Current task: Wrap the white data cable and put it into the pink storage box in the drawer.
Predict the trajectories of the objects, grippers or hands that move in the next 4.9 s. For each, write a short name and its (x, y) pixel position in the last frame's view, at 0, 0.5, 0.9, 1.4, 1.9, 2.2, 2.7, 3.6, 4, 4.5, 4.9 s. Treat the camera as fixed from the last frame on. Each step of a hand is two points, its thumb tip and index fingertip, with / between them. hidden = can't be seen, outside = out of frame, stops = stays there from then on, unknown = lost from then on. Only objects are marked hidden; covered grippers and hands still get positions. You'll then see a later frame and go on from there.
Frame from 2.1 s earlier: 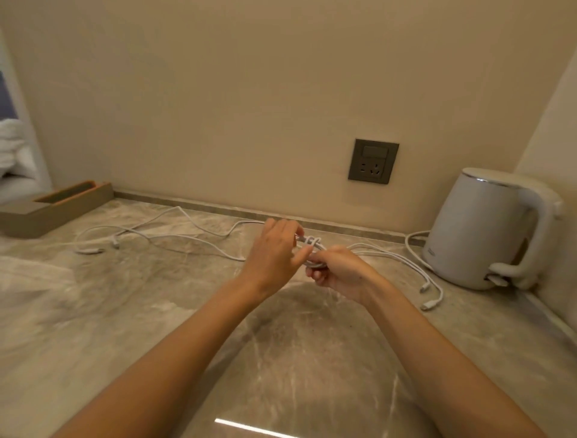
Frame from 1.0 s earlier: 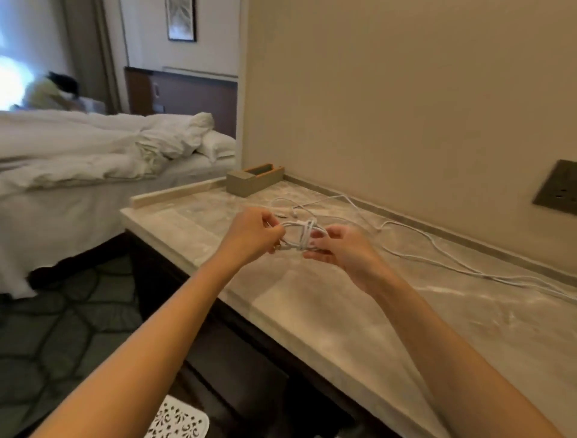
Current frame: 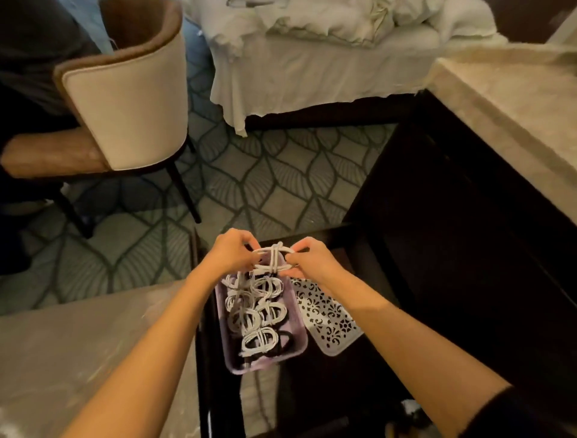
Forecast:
white data cable: (274, 258) (263, 271) (261, 268) (260, 268) hidden hidden hidden hidden hidden hidden hidden
left hand: (259, 257)/(258, 254) (246, 271)/(248, 276) (247, 270)/(245, 273) (246, 267)/(245, 272) (281, 217)/(285, 220) (423, 147)/(429, 157) unknown
right hand: (287, 261)/(290, 254) (283, 283)/(281, 279) (276, 280)/(274, 271) (272, 278)/(268, 271) (322, 226)/(316, 228) (534, 149)/(522, 144) unknown

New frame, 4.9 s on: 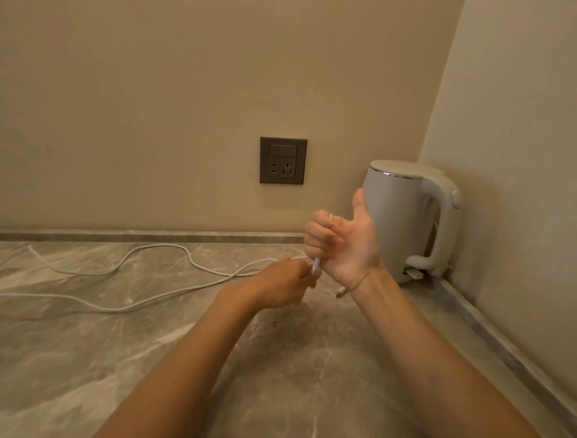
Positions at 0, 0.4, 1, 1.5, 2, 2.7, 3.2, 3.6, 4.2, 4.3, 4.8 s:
white data cable: (180, 291) (164, 324) (298, 256) (309, 258) (328, 237) (308, 246) (327, 236) (324, 246) (311, 244) (317, 236) (320, 223)
left hand: (318, 268)/(314, 294) (322, 274)/(306, 296) (292, 229)/(284, 237) (300, 259)/(304, 279) (309, 265)/(303, 282) (298, 217)/(291, 224) (313, 263)/(316, 282) (309, 268)/(303, 283) (293, 209)/(285, 229) (295, 207)/(290, 232) (301, 218)/(314, 246)
right hand: (355, 188)/(338, 232) (352, 189)/(316, 229) (304, 206)/(300, 269) (347, 188)/(329, 225) (349, 199)/(319, 236) (317, 196)/(310, 260) (363, 192)/(328, 212) (337, 200)/(304, 241) (322, 196)/(311, 260) (331, 192)/(317, 252) (353, 197)/(329, 251)

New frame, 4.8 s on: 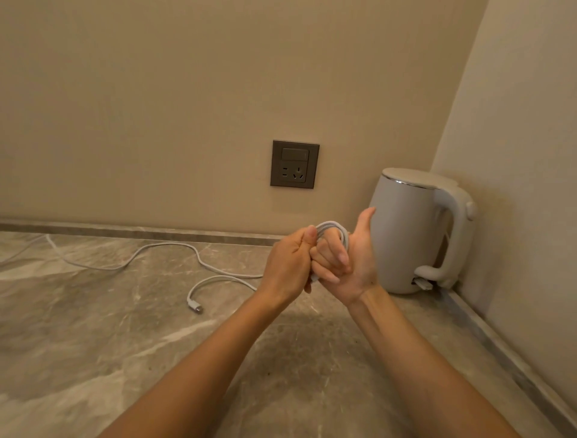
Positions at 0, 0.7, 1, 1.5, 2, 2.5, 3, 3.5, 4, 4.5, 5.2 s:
white data cable: (330, 229) (317, 233) (308, 240) (296, 245) (288, 245) (315, 222) (321, 213) (320, 220) (290, 271) (312, 231) (331, 213)
left hand: (311, 224)/(322, 252) (289, 227)/(304, 264) (283, 216)/(294, 250) (286, 212)/(276, 239) (280, 200)/(272, 215) (304, 226)/(310, 249) (309, 227)/(307, 227) (305, 249)/(307, 258) (282, 225)/(273, 244) (301, 203)/(305, 223) (307, 232)/(308, 251)
right hand: (364, 204)/(339, 258) (359, 215)/(328, 265) (334, 204)/(319, 250) (305, 217)/(294, 239) (297, 224)/(292, 240) (335, 210)/(323, 221) (342, 205)/(335, 205) (337, 199)/(339, 212) (291, 250)/(298, 267) (316, 220)/(309, 226) (347, 208)/(348, 208)

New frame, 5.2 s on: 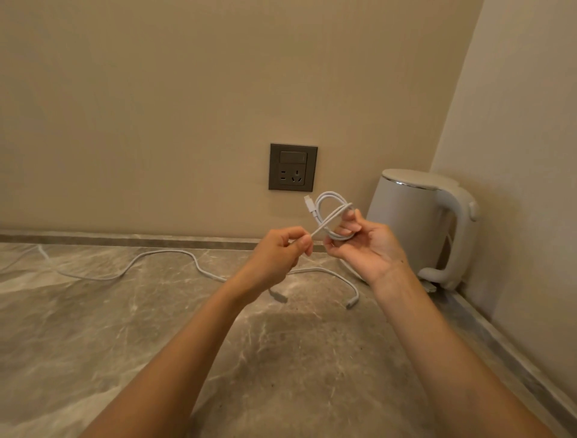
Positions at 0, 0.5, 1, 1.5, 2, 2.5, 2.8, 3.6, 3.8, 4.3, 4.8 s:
white data cable: (332, 217) (307, 235) (295, 287) (298, 276) (309, 260) (309, 252) (305, 254) (303, 260) (302, 263) (308, 269) (310, 258)
left hand: (308, 236)/(310, 256) (290, 251)/(285, 265) (275, 265)/(276, 265) (283, 258)/(294, 255) (300, 246)/(308, 234) (299, 250)/(301, 245) (296, 256)/(300, 254) (302, 248)/(296, 248) (300, 246)/(293, 247) (308, 262)/(305, 261) (296, 246)/(302, 251)
right hand: (348, 210)/(349, 211) (326, 217)/(331, 231) (297, 271)/(306, 285) (297, 264)/(294, 281) (307, 248)/(299, 253) (311, 243)/(306, 249) (309, 244)/(302, 251) (305, 248)/(297, 255) (303, 250)/(296, 256) (306, 250)/(299, 261) (310, 244)/(304, 252)

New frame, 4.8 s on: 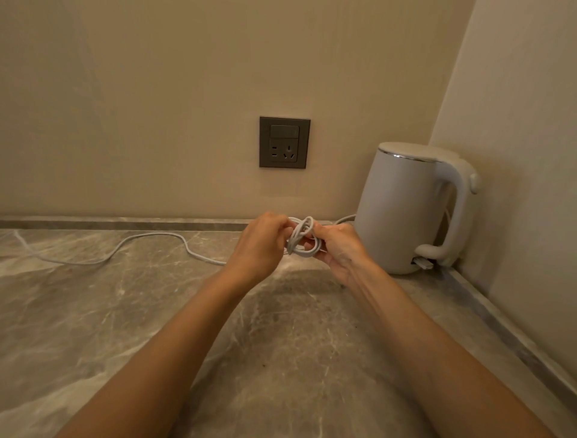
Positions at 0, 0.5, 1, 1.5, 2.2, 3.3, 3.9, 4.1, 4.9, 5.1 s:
white data cable: (303, 237) (293, 231) (300, 224) (269, 237) hidden hidden hidden hidden hidden hidden
left hand: (288, 225)/(295, 230) (269, 227)/(270, 222) (281, 226)/(280, 227) (258, 221)/(252, 218) outside unknown
right hand: (303, 223)/(297, 230) (301, 220)/(295, 227) (310, 217)/(306, 218) (281, 214)/(266, 226) outside unknown

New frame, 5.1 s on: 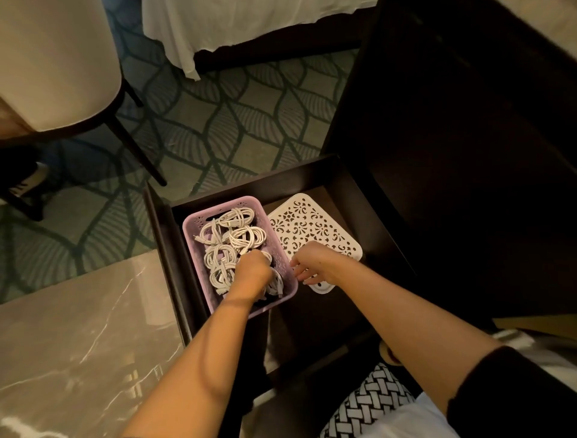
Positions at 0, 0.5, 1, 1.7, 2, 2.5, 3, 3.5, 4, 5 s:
left hand: (270, 271)/(266, 272) (254, 273)/(258, 273) (289, 189)/(286, 195) outside unknown
right hand: (298, 260)/(294, 267) (296, 261)/(292, 267) (333, 205)/(332, 205) unknown

